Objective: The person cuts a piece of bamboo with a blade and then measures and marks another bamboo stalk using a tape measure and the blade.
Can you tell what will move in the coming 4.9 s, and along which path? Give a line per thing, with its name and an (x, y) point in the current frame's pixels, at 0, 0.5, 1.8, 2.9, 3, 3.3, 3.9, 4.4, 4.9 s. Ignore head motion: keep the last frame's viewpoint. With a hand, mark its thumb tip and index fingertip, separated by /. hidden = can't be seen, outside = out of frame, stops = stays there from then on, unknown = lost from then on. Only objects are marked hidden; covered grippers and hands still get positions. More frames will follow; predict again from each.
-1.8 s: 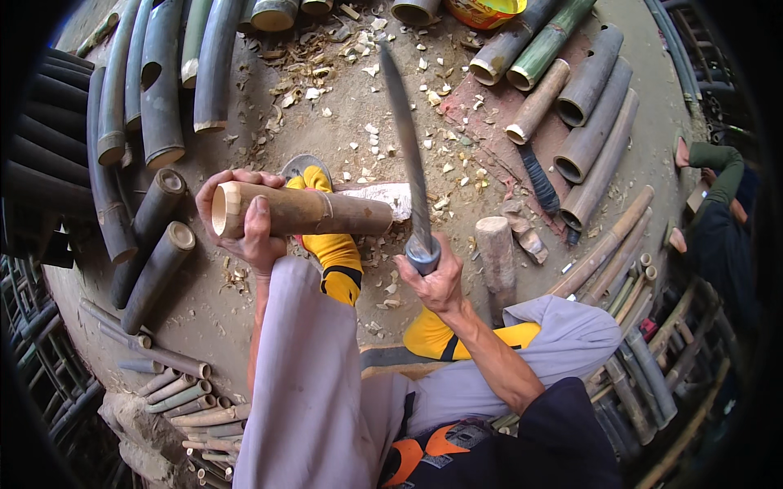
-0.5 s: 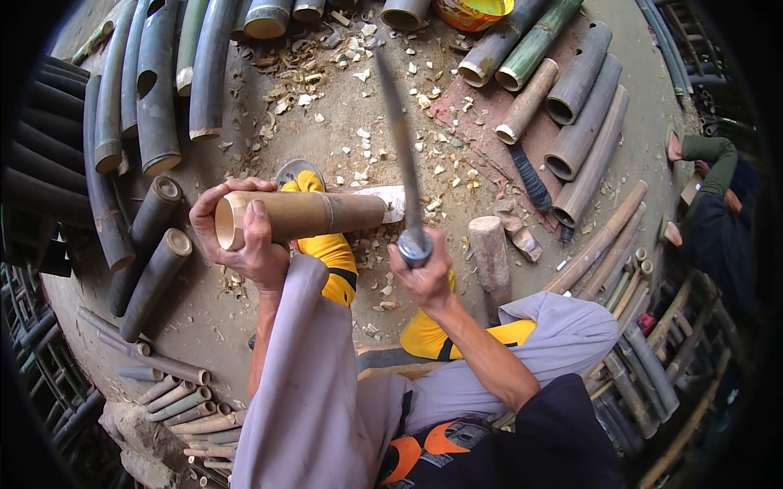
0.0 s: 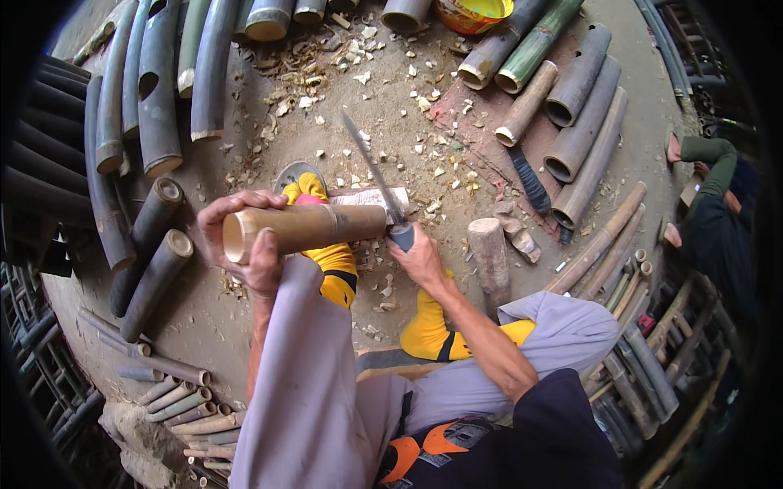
short brown bamboo tube: (306, 229) (300, 211) (300, 243) (312, 239) (313, 244) (313, 245) (318, 259) (300, 245) (221, 269)
machete with gray handle: (382, 183) (379, 181) (383, 179) (378, 184) (376, 187) (379, 186) (385, 186) (406, 171) (556, 73)
left hand: (267, 237)/(232, 203) (245, 207)/(211, 175) (263, 271)/(239, 216) (277, 272)/(240, 231) (282, 273)/(245, 233) (282, 279)/(252, 235) (289, 314)/(269, 268) (249, 288)/(231, 245) (222, 296)/(228, 291)
right hand: (388, 247)/(401, 239) (392, 246)/(406, 238) (389, 257)/(403, 247) (389, 248)/(402, 240) (388, 246)/(402, 238) (388, 244)/(401, 237) (394, 252)/(408, 242) (406, 236)/(418, 231) (555, 111)/(574, 110)

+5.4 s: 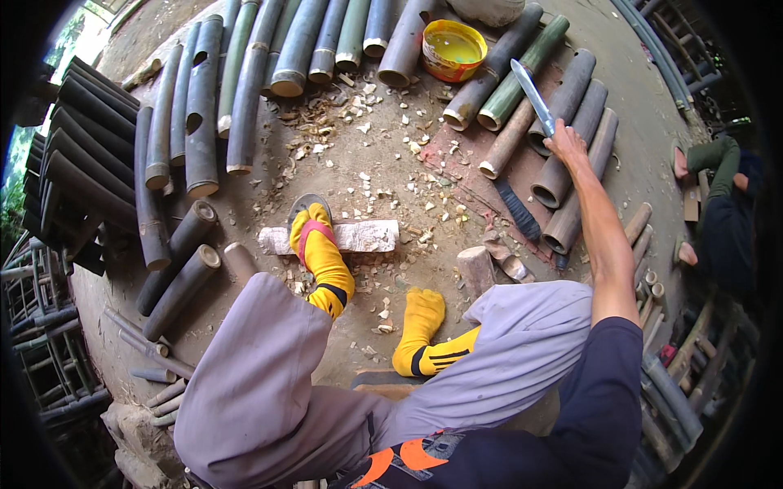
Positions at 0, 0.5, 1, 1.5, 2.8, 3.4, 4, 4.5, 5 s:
short brown bamboo tube: (245, 269) (251, 270) (258, 289) (255, 275) (254, 278) (248, 310) (261, 304) (223, 303) (223, 303)
machete with gray handle: (537, 104) (529, 105) (521, 121) (533, 120) (540, 133) (546, 120) (539, 127) stops
long pale notched wooden block: (338, 237) (338, 237) (338, 237) (338, 237) (338, 237) (338, 237) (319, 232) (320, 291) (228, 263)
small brown notched wooden block: (507, 259) (507, 259) (507, 259) (507, 259) (507, 259) (507, 259) (507, 259) (507, 259) (510, 241)
left hand: (265, 297)/(261, 296) (272, 296)/(262, 293) (258, 315)/(245, 310) (268, 286)/(262, 285) (276, 320)/(263, 309) (274, 314)/(246, 298) (283, 334)/(268, 320) (289, 319)/(305, 272) (235, 293)/(219, 280)
right hand: (546, 139)/(558, 126) (531, 137)/(546, 127) (500, 165)/(519, 161) (500, 160)/(509, 158) (547, 178)/(561, 168) (559, 165)/(578, 139) (364, 269)/(360, 224) (366, 316)/(354, 278) (510, 270)/(521, 248)

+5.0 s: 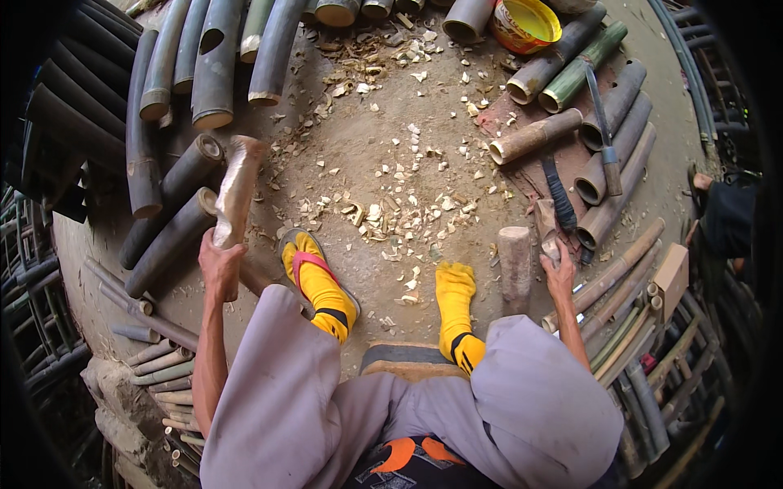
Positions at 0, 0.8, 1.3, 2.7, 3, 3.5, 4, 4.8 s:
long pale notched wooden block: (235, 210) (243, 193) (248, 199) stops
small brown notched wooden block: (548, 230) (413, 129) (414, 131) (379, 155) stops
long gray bamboo stalk: (278, 37) (278, 37) (308, 17) (403, 169) stops
black and orange tape measure: hidden (268, 320) (268, 320) (268, 320) (268, 320) (266, 322) (197, 307) (413, 245)
left hand: (241, 248)/(221, 230) (250, 198)/(213, 186) (321, 88)/(307, 98) (292, 285)/(279, 270) (307, 318)/(276, 304) (279, 322)/(257, 321) (178, 311)/(199, 292) (423, 264)/(418, 214)
right hand: (543, 258)/(556, 239) (447, 139)/(431, 119) (438, 145)/(433, 120) (427, 275)/(443, 252) (513, 295)/(515, 287) (516, 313)/(519, 308) (472, 333)/(472, 327) (430, 263)/(425, 238)

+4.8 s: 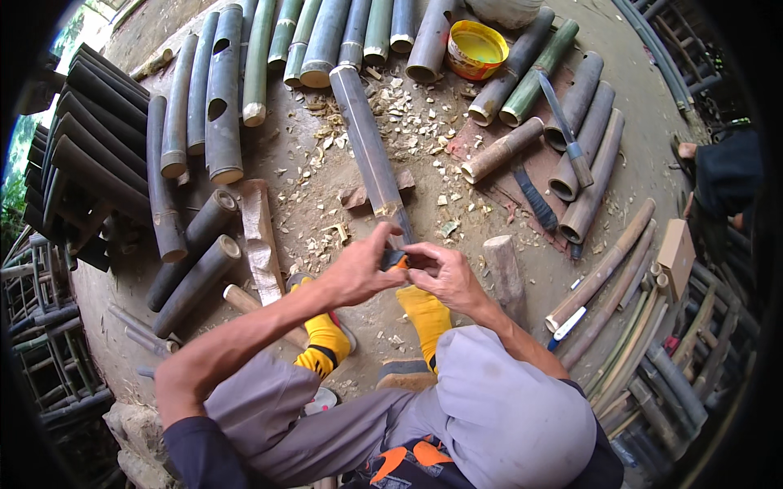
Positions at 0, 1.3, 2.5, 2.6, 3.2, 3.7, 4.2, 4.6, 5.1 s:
long gray bamboo stalk: (384, 199) (384, 199) (384, 199) (384, 199) (384, 199) (386, 204) (385, 204) (385, 204) (342, 88)
black and orange tape measure: (394, 259) (410, 273) (333, 261) (328, 270) (361, 264) (355, 265) stops
left hand: (405, 274)/(397, 235) (403, 243)/(418, 252) (320, 239)/(324, 240) (318, 245)/(323, 247) (364, 248)/(357, 245) (407, 243)/(387, 233) (406, 239)/(398, 233) (414, 248)/(393, 235) (339, 112)/(309, 96)
right hand: (412, 273)/(405, 254) (541, 219)/(549, 200) (506, 196)/(509, 174) (502, 190)/(505, 170) (467, 253)/(463, 238) (498, 268)/(516, 237) (495, 269)/(516, 235) (493, 267)/(514, 233) (485, 270)/(507, 234)

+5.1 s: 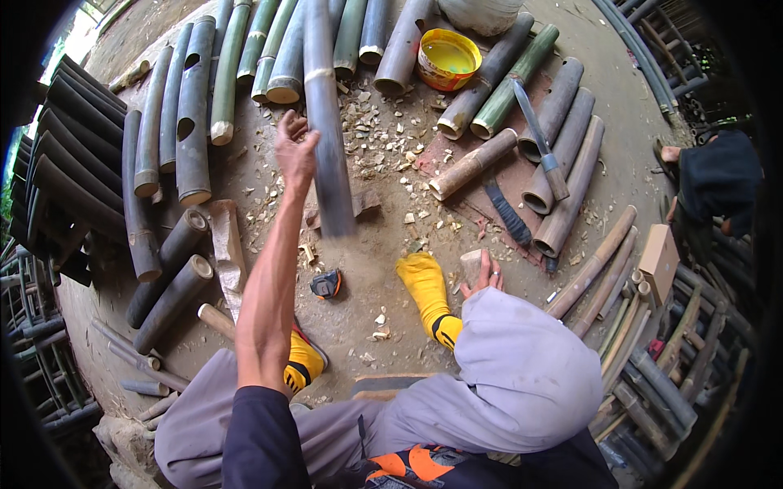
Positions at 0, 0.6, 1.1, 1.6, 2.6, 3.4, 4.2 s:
long gray bamboo stalk: (323, 104) (376, 73) stops
long green bamboo stalk: (226, 70) (226, 70) (226, 70) (226, 70) (234, 88) (284, 123) (348, 249)
left hand: (318, 128)/(290, 111) (206, 225)/(187, 229) (197, 256)/(186, 250) (251, 124)/(237, 143) (242, 130)/(231, 141) (320, 184)/(340, 186) (383, 292)/(357, 286)
right hand: (464, 288)/(487, 253) (480, 286)/(502, 254) unknown

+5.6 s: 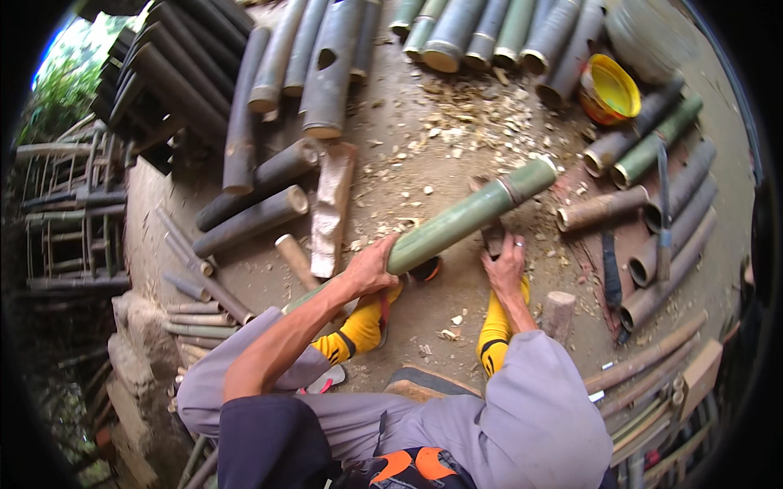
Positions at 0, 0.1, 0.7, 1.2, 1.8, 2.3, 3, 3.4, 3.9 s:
short brown bamboo tube: (302, 269) (302, 269) (302, 269) (302, 269) (299, 273) (359, 181) stops
machete with gray handle: (664, 210) (664, 210) (664, 210) (664, 210) (664, 210) (664, 210) (664, 210) (667, 206) (535, 210)
long pale notched wooden block: (332, 209) (332, 209) (294, 228) (267, 333) (292, 315) stops
small brown notched wooden block: (491, 226) (493, 230) (493, 202) (488, 205) (482, 205) (488, 228) (459, 189) stops
black and orange tape measure: (426, 268) (426, 268) (426, 268) (426, 268) (426, 268) (426, 268) (426, 268) (431, 277) (431, 289)
long green bamboo stalk: (428, 240) (427, 243) (428, 256) (428, 256) (428, 256) (432, 221) (420, 226) (423, 226) (411, 232)
left hand: (398, 280)/(399, 236) (393, 277)/(391, 235) (287, 278)/(275, 232) (360, 309)/(334, 290) (307, 261)/(284, 251) (407, 245)/(400, 197) (391, 267)/(397, 237) (428, 296)/(446, 269) (382, 265)/(381, 229)
right hand: (487, 251)/(508, 231) (487, 252)/(508, 232) (496, 251)/(516, 230) (491, 250)/(512, 236) (488, 252)/(505, 235) (478, 251)/(500, 229) (567, 237)/(578, 222) (662, 233)/(678, 212) (549, 246)/(545, 243)

